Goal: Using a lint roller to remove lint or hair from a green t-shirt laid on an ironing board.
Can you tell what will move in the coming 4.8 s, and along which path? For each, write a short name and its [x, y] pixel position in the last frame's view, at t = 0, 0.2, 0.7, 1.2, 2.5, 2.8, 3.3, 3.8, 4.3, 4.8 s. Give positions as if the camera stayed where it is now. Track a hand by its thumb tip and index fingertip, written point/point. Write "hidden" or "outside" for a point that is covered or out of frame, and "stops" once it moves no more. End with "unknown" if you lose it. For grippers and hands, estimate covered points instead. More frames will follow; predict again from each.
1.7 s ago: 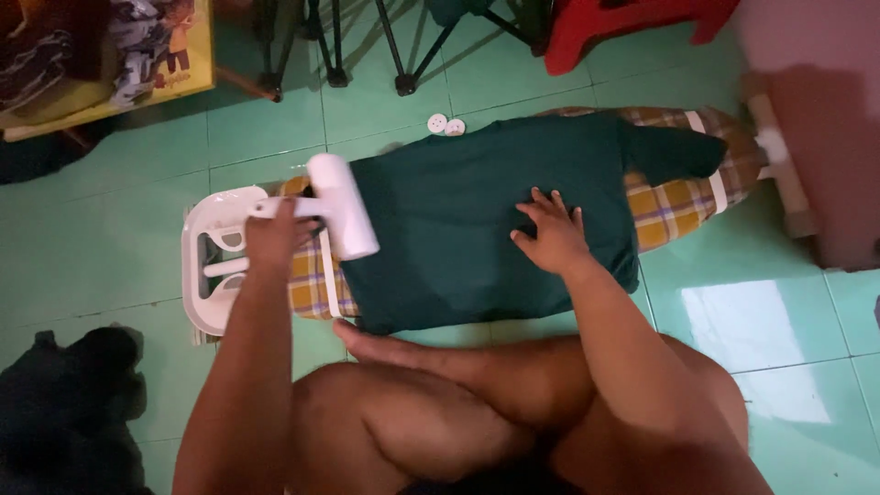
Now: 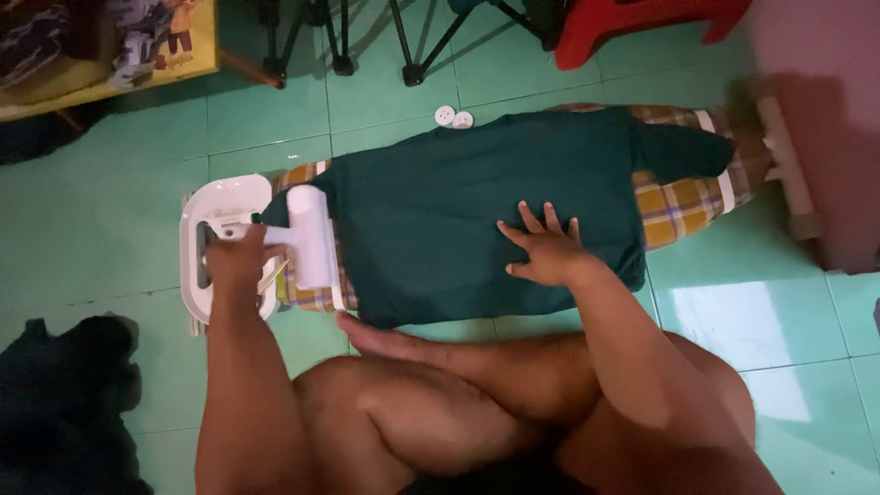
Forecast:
white lint roller: [305, 237] [332, 211] [420, 232] [375, 218] [440, 225] [368, 233] [416, 210] [336, 239] [429, 251] [304, 245]
left hand: [294, 244]/[263, 230] [292, 213]/[275, 216] [379, 220]/[371, 227] [338, 224]/[328, 227] [398, 210]/[394, 217] [328, 232]/[318, 234] [370, 200]/[365, 216] [311, 227]/[298, 242] [392, 228]/[382, 232] [274, 243]/[268, 253]

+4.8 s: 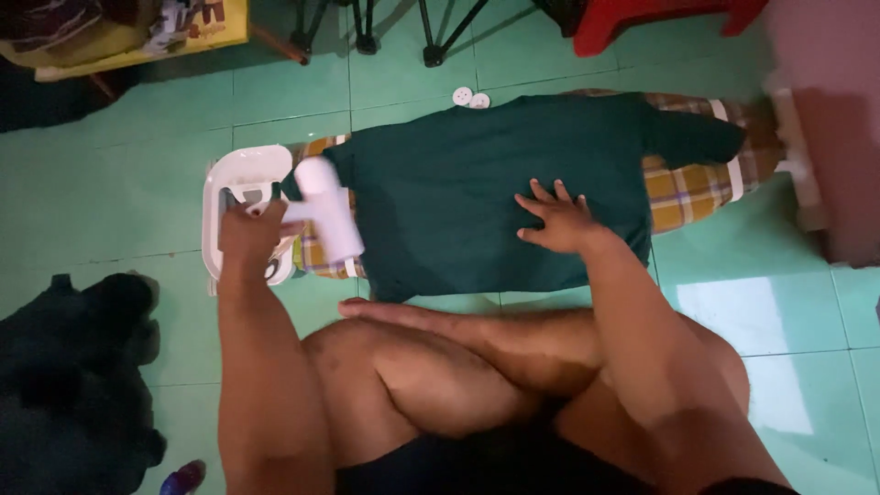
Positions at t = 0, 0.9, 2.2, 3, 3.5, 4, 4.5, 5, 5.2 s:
white lint roller: [322, 210] [362, 201] [466, 202] [446, 188] [419, 200] stops
left hand: [293, 206]/[287, 216] [323, 193]/[309, 193] [425, 187]/[407, 190] [405, 176]/[394, 180] [372, 200]/[356, 222] [361, 277]/[347, 277] [391, 283]/[367, 297] [347, 217]/[337, 220] [393, 212]/[375, 194]

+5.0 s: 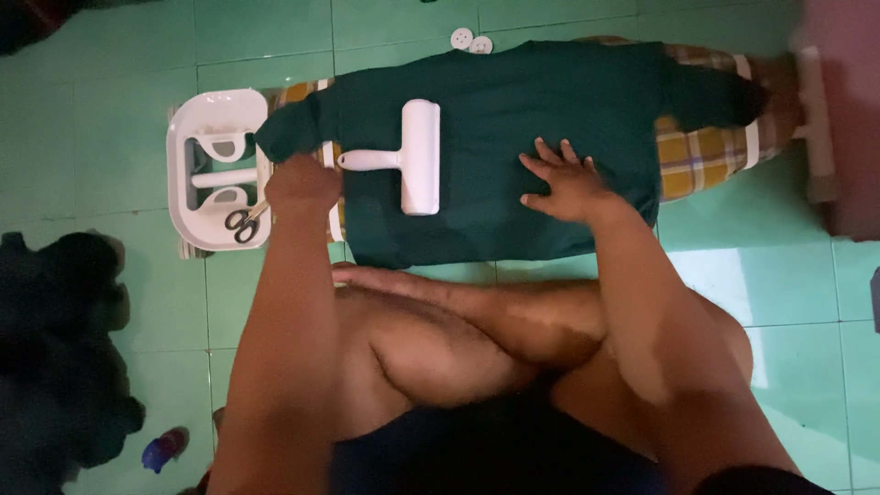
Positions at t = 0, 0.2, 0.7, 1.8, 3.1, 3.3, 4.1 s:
white lint roller: [414, 158] [412, 156] [428, 153] [383, 137] [438, 163] [369, 157] [419, 166]
left hand: [333, 175]/[321, 178] [383, 171]/[363, 151] [398, 142]/[386, 144] [339, 126]/[333, 142] [403, 145]/[395, 159] [333, 142]/[326, 158] [388, 143]/[383, 161]

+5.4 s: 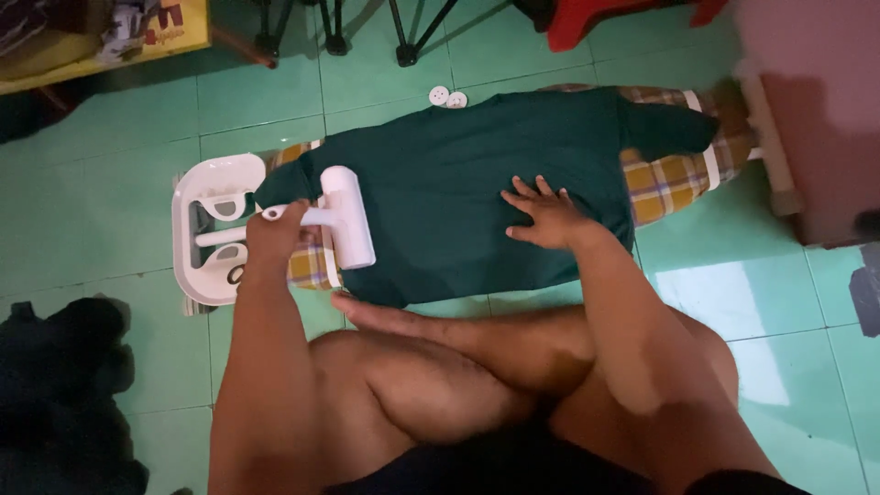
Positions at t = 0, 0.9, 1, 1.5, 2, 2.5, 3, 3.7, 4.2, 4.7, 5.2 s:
white lint roller: [341, 217] [386, 221] [372, 222] [321, 227] [416, 180] [390, 207] [363, 188] [374, 218] [385, 202] [402, 215] [359, 193]
left hand: [310, 204]/[300, 219] [357, 203]/[345, 217] [340, 207]/[324, 220] [284, 213]/[273, 234] [378, 172]/[381, 187] [361, 194]/[359, 208] [322, 185]/[322, 190] [344, 200]/[335, 214] [353, 186]/[349, 201] [371, 197]/[358, 211] [317, 188]/[310, 195]

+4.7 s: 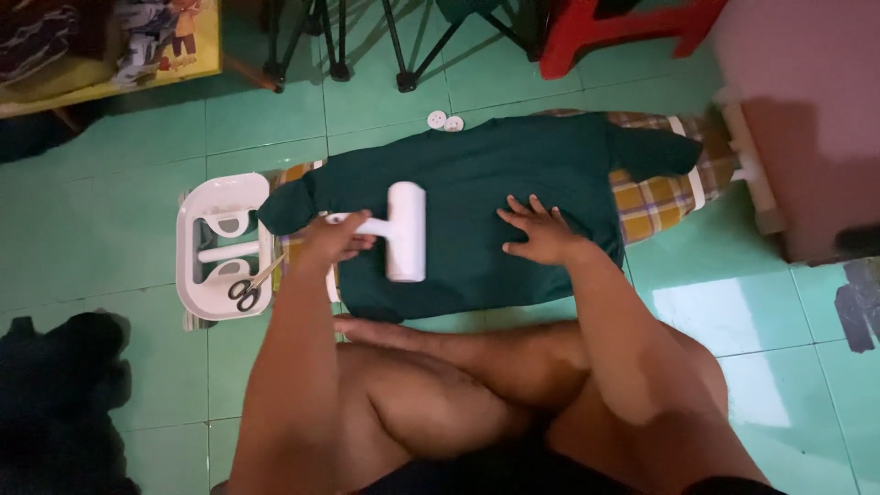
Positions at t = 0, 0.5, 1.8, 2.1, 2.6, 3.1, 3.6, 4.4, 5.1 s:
white lint roller: [399, 231] [357, 210] [447, 229] [397, 236] [364, 212] [411, 235] [341, 230] [348, 235] [421, 228]
left hand: [370, 214]/[356, 228] [318, 205]/[310, 211] [415, 208]/[410, 221] [369, 218]/[354, 230] [322, 206]/[320, 221] [380, 215]/[372, 229] [311, 216]/[300, 228] [317, 220]/[306, 236] [393, 209]/[385, 226]

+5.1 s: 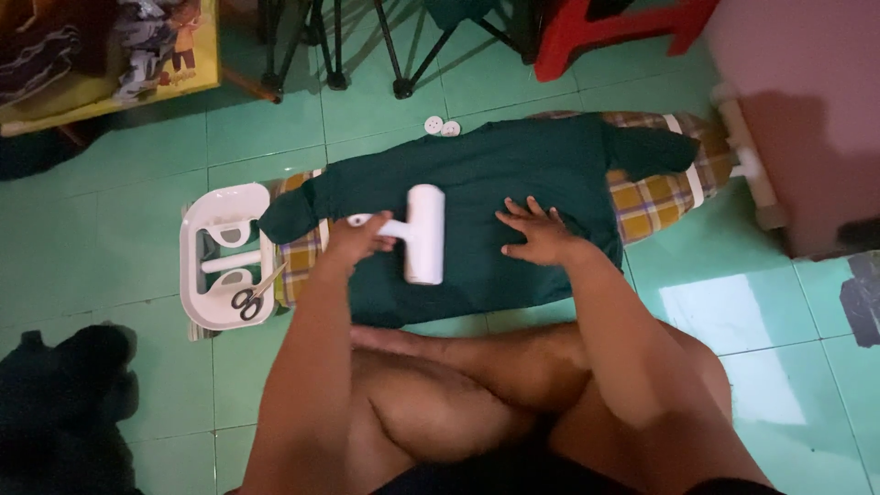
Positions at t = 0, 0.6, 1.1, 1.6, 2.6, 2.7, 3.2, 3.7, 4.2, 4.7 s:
white lint roller: [418, 234] [375, 231] [399, 244] [360, 223] [337, 236] [343, 232] [433, 223] [331, 234] [438, 155] [529, 162]
left hand: [389, 215]/[383, 232] [349, 217]/[342, 232] [368, 224]/[355, 237] [324, 216]/[321, 221] [297, 224]/[286, 237] [308, 219]/[301, 228] [401, 211]/[402, 225] [305, 226]/[294, 238] [417, 200]/[422, 194] [466, 258]/[459, 249]
right hand: [501, 249]/[497, 213] [500, 249]/[497, 213] [503, 248]/[499, 214] [501, 248]/[498, 212] [500, 248]/[498, 212] [501, 248]/[498, 212] [503, 248]/[498, 212] [502, 248]/[499, 212] [484, 226]/[477, 202] [512, 202]/[513, 198]

